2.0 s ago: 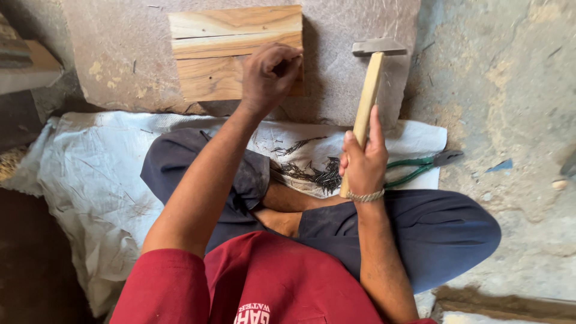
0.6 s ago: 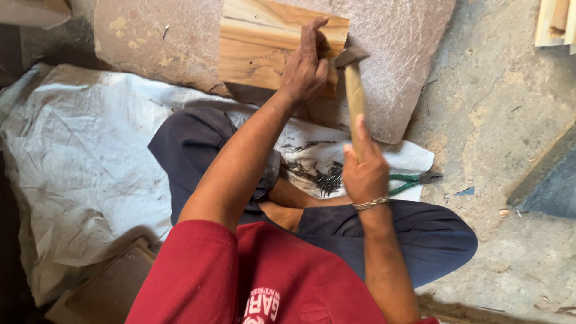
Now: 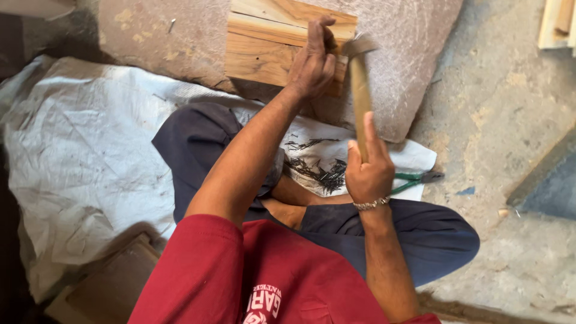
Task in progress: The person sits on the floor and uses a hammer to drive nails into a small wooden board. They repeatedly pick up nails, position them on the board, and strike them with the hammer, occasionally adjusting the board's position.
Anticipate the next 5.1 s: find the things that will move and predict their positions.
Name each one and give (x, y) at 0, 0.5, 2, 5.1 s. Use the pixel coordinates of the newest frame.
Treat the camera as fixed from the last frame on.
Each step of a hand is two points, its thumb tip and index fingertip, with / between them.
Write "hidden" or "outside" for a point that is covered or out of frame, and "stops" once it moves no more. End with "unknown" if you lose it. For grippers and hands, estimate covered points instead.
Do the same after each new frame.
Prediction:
hammer with wooden handle: (362, 95) (374, 122) (376, 116) (383, 95)
small wooden plank board: (290, 45) (290, 45) (308, 37) (280, 24)
left hand: (329, 53)/(331, 21) (328, 52)/(329, 22) (286, 54)/(255, 31) unknown
right hand: (356, 145)/(374, 117) (354, 155)/(379, 133) (369, 137)/(383, 114) (270, 61)/(262, 48)

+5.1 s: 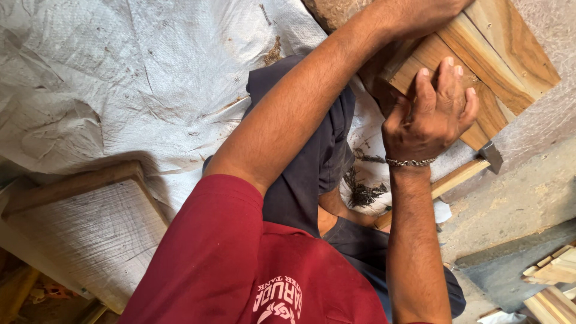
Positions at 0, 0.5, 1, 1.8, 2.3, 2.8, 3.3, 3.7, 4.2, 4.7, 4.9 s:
small wooden plank board: (472, 67) (483, 63) (470, 82) (481, 81) (473, 81) (476, 80) (490, 75) (523, 79) (527, 64) (508, 68) (508, 69)
right hand: (414, 87)/(422, 68) (421, 83)/(427, 63) (417, 84)/(425, 67) (400, 80)/(416, 62) (395, 83)/(415, 64) (395, 83)/(413, 63) (409, 84)/(423, 55) (432, 105)/(434, 92) (484, 2)/outside (485, 12)/outside (480, 24)/outside

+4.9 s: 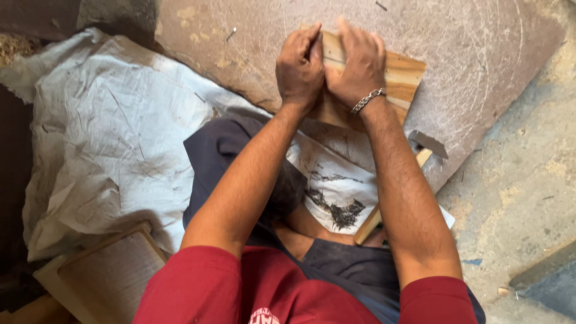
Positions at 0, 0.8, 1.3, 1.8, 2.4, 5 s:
hammer with wooden handle: (418, 164) (418, 164) (418, 164) (418, 164) (408, 187) (417, 138)
small wooden plank board: (360, 81) (359, 85) (361, 82) (357, 87) (353, 91) (337, 69)
left hand: (318, 35)/(319, 23) (320, 41)/(322, 28) (320, 41)/(321, 27) (322, 43)/(322, 30) (323, 48)/(325, 36) (303, 28)/(306, 37)
right hand: (328, 64)/(342, 14) (404, 153)/(423, 137) (333, 45)/(335, 38) (380, 139)/(404, 123) (389, 211)/(390, 195) (295, 104)/(307, 91)

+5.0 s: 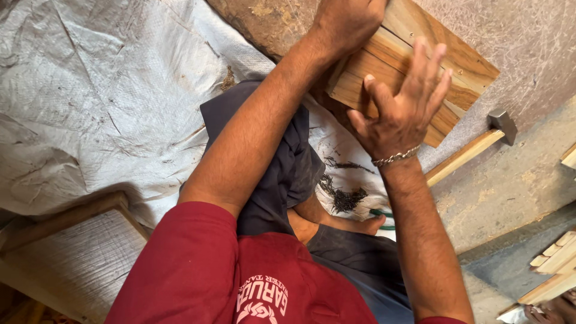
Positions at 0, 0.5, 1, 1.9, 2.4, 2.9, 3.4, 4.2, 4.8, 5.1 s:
hammer with wooden handle: (455, 162) (455, 162) (455, 162) (445, 187) (474, 218) (433, 207) (496, 234) (391, 188) (400, 203) (394, 196)
small wooden plank board: (412, 68) (419, 69) (428, 97) (445, 152) (449, 108) (439, 111) (434, 106) (434, 95) (388, 69) (378, 103)
right hand: (348, 101)/(370, 89) (353, 104)/(372, 88) (401, 116)/(434, 98) (406, 209)/(426, 211) (408, 251)/(438, 235) (385, 264)/(427, 249) (408, 288)/(438, 288) (355, 251)/(390, 239) (373, 242)/(398, 221) (376, 228)/(394, 211)

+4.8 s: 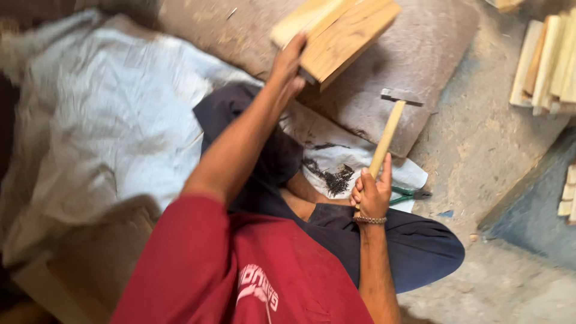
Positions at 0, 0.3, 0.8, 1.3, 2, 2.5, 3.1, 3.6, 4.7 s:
small wooden plank board: (337, 31) (337, 56) (343, 49) (337, 46) (365, 64) (327, 85) (339, 43) (354, 29) (351, 29)
left hand: (307, 31)/(310, 33) (309, 56)/(310, 57) (275, 55)/(312, 47) (284, 60)/(301, 50) (276, 73)/(304, 68) (312, 113)/(316, 99) (344, 96)/(343, 106) (388, 31)/(377, 2) (397, 29)/(378, 7)
right hand: (366, 170)/(387, 153) (371, 166)/(386, 153) (364, 104)/(358, 99) (337, 88)/(334, 83) (357, 128)/(363, 104) (369, 128)/(384, 109) (393, 50)/(400, 38) (365, 91)/(388, 78) (372, 83)/(402, 65)

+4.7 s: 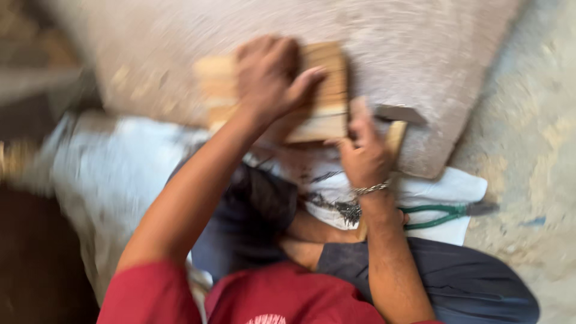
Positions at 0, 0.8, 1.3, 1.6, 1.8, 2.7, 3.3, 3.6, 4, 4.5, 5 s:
small wooden plank board: (272, 95) (276, 112) (271, 110) (269, 112) (269, 113) (268, 110) (278, 105) (291, 96) (282, 100) (280, 105) (280, 109)
small metal nail: hidden hidden hidden hidden hidden (299, 83) (301, 82) (301, 83) (310, 84) (310, 81) (316, 60)
right hand: (327, 137)/(356, 105) (333, 147)/(320, 120) (331, 147)/(319, 121) (330, 148)/(320, 122) (329, 148)/(322, 122) (328, 154)/(325, 124) (322, 153)/(350, 107) (329, 148)/(358, 105) (331, 137)/(353, 97) (329, 64)/(336, 58) (330, 69)/(337, 56)

